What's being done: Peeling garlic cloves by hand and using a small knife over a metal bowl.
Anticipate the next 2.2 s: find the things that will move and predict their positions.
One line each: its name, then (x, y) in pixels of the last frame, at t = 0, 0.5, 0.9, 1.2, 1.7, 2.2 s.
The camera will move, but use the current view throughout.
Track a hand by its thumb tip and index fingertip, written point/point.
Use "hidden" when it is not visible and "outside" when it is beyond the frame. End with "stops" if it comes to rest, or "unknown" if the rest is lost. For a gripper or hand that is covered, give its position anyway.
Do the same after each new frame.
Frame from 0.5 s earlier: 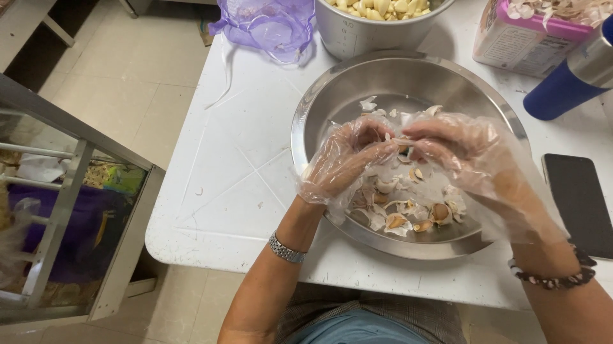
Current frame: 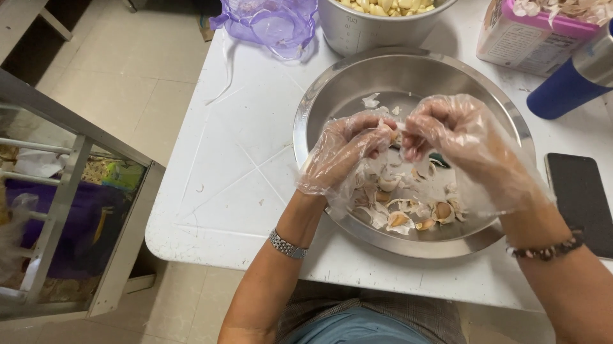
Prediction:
garlic clove: (395, 136) (382, 135) (384, 133) (389, 131) (391, 132) (405, 133)
small knife with dark green handle: (418, 153) (414, 170) (430, 129) (403, 142) (396, 142) (410, 135)
left hand: (389, 132)/(396, 128) (380, 127)/(387, 136) (382, 124)/(393, 131) (386, 132)/(398, 131) (388, 143)/(401, 130) (401, 139)/(412, 117)
right hand: (410, 126)/(403, 138) (393, 159)/(394, 146) (442, 136)/(424, 114) (422, 170)/(407, 134) (411, 173)/(399, 135) (422, 168)/(412, 130)

